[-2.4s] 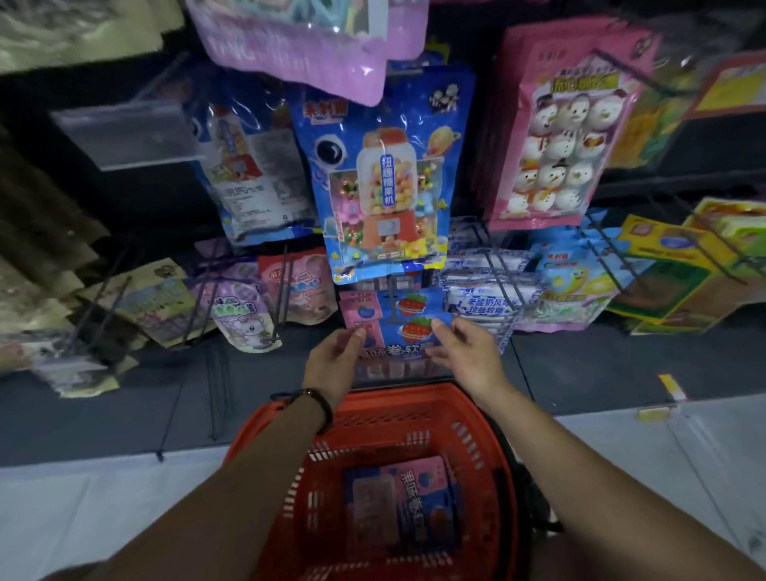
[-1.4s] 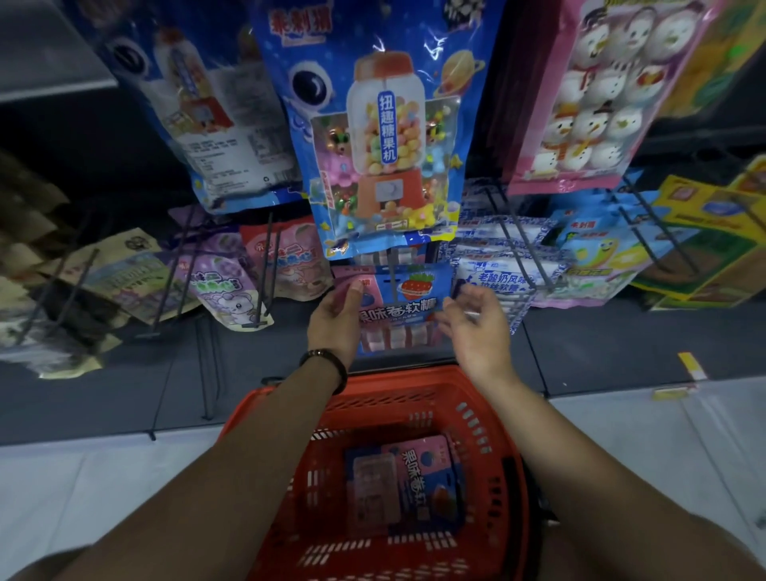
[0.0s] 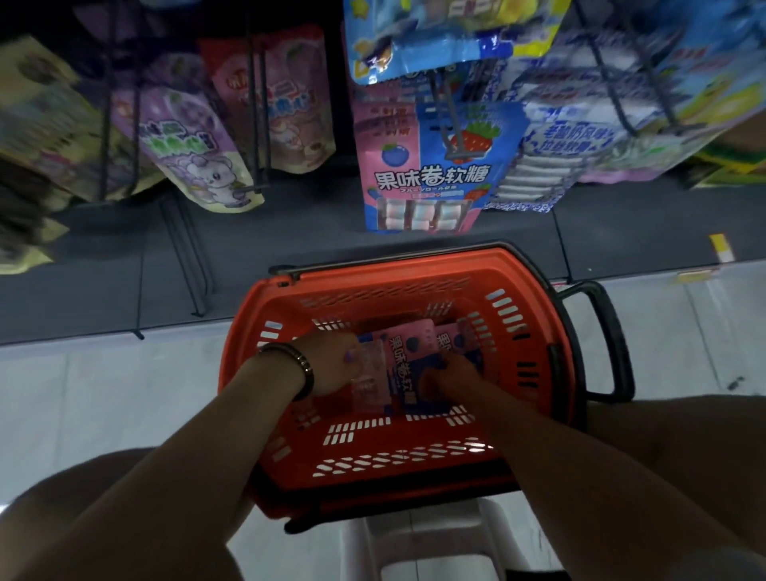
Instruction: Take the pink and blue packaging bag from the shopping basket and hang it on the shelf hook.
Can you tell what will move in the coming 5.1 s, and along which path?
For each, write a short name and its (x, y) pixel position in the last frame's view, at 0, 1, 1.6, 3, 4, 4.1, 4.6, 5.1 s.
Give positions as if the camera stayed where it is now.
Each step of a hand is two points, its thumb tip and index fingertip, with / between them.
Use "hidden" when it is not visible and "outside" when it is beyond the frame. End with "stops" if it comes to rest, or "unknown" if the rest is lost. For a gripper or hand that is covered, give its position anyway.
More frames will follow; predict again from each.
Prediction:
pink and blue gummy bag: (395, 367) (425, 430) (531, 469) (474, 232) (462, 182) (460, 180) (453, 166) (453, 166)
pink and blue gummy bag: (460, 347) (460, 347) (460, 347) (460, 347) (460, 347) (460, 347) (460, 347) (428, 364)
left hand: (364, 360)/(353, 367) (360, 366)/(367, 347) (534, 518)/(431, 396) (421, 215)/(420, 222) (394, 144)/(388, 165) (392, 142)/(394, 169) (395, 297)/(389, 302) (389, 339)/(384, 329)
right hand: (434, 374)/(432, 369) (507, 354)/(491, 314) (526, 369)/(522, 346) (520, 206)/(507, 195) (504, 147)/(492, 175) (502, 155)/(498, 178) (440, 311)/(443, 309) (454, 355)/(447, 339)

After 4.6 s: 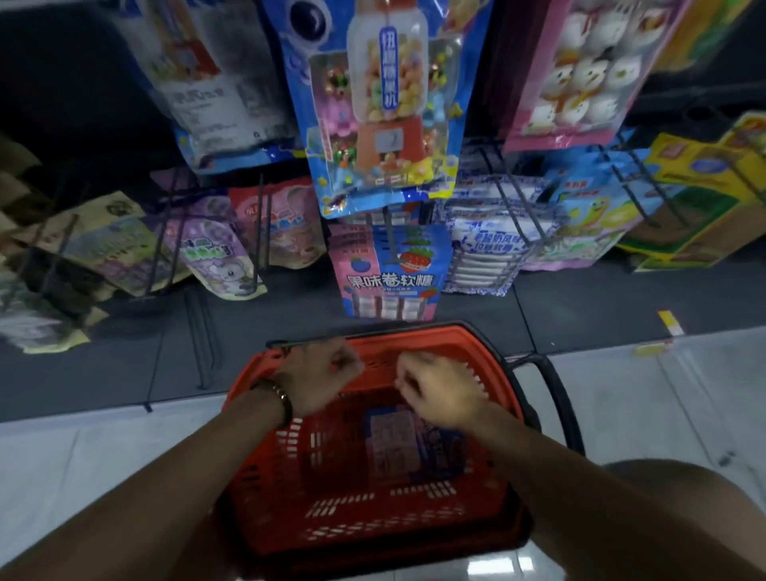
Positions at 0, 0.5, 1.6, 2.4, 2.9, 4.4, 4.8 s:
pink and blue gummy bag: (413, 446) (409, 439) (388, 417) (374, 390) (379, 376) (396, 291) (392, 282)
left hand: (360, 366)/(355, 370) (360, 405)/(357, 397) (353, 414)/(351, 380) (347, 412)/(351, 401) (426, 489)/(362, 390) (354, 274)/(366, 280) (362, 249)/(352, 258)
right hand: (401, 378)/(404, 377) (428, 425)/(423, 411) (407, 410)/(401, 400) (433, 381)/(462, 355) (417, 386)/(411, 387) (435, 271)/(430, 276) (428, 264)/(431, 279)

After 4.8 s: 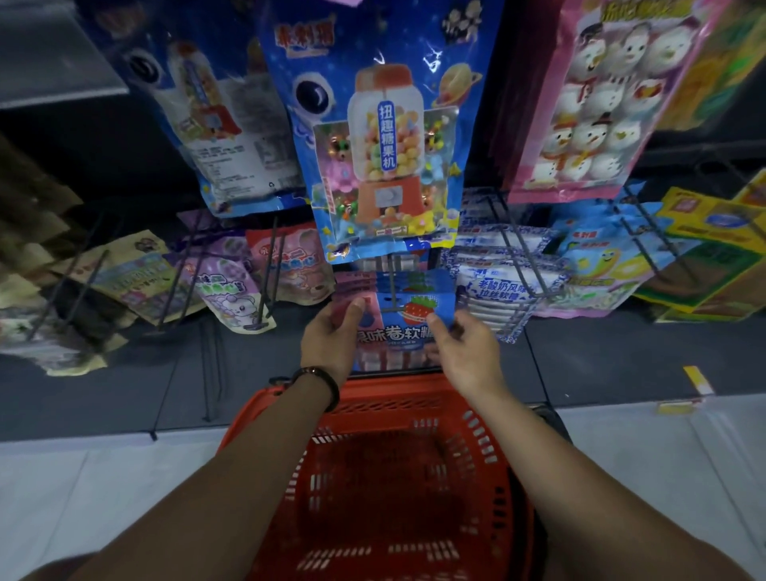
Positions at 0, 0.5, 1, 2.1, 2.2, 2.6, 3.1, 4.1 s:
pink and blue gummy bag: (395, 326) (395, 321) (391, 292) (395, 286) stops
white and blue yogurt candy bag: (500, 297) (500, 297) (500, 297) (507, 295) (510, 292) (522, 263) (540, 252) hidden
left hand: (363, 295)/(356, 300) (386, 376)/(383, 313) (395, 336)/(378, 277) (478, 365)/(492, 305) (489, 358)/(491, 293) (490, 315)/(487, 253) (485, 308)/(475, 250) (369, 267)/(374, 180)
right hand: (429, 311)/(433, 325) (411, 359)/(420, 312) (408, 314)/(415, 262) (509, 314)/(520, 295) (511, 309)/(521, 282) (505, 284)/(515, 248) (507, 294)/(500, 263) (436, 270)/(422, 172)

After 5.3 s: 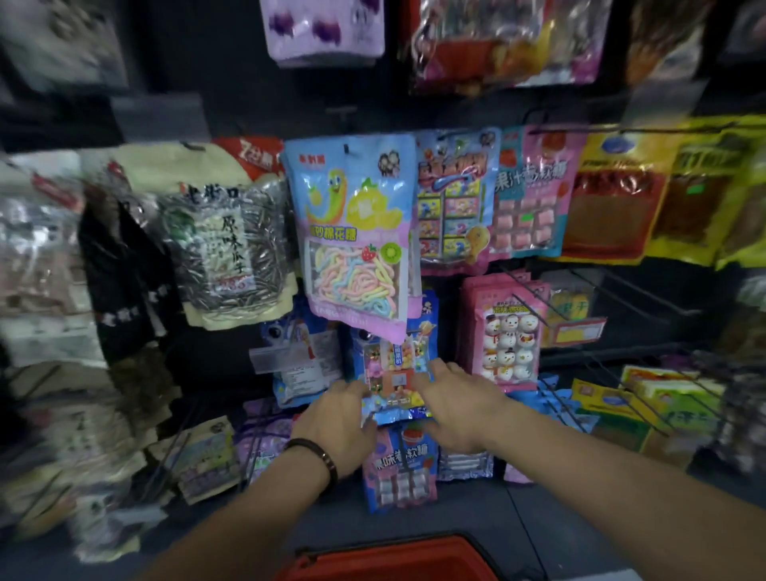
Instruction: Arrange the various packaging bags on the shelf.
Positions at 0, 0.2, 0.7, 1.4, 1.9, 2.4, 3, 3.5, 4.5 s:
blue and lilac marshmallow bag: (356, 234) (356, 234) (358, 240) (362, 229) (358, 232) (354, 226) (352, 213) stops
cream sunflower seed bag: (221, 240) (221, 240) (221, 240) (221, 240) (221, 240) (221, 240) (221, 240) (213, 237) (224, 219)
left hand: (371, 418)/(369, 394) (358, 375)/(355, 342) (341, 252)/(314, 196) (355, 252)/(326, 166) (353, 280)/(325, 212) (364, 251)/(341, 179) (343, 235)/(341, 173) (236, 285)/(201, 189) (251, 262)/(205, 190)
right hand: (430, 425)/(418, 380) (415, 379)/(409, 343) (394, 216)/(404, 217) (404, 201)/(418, 212) (398, 271)/(382, 220) (379, 258)/(366, 188) (371, 250)/(364, 184) (255, 259)/(225, 178) (251, 243)/(238, 185)

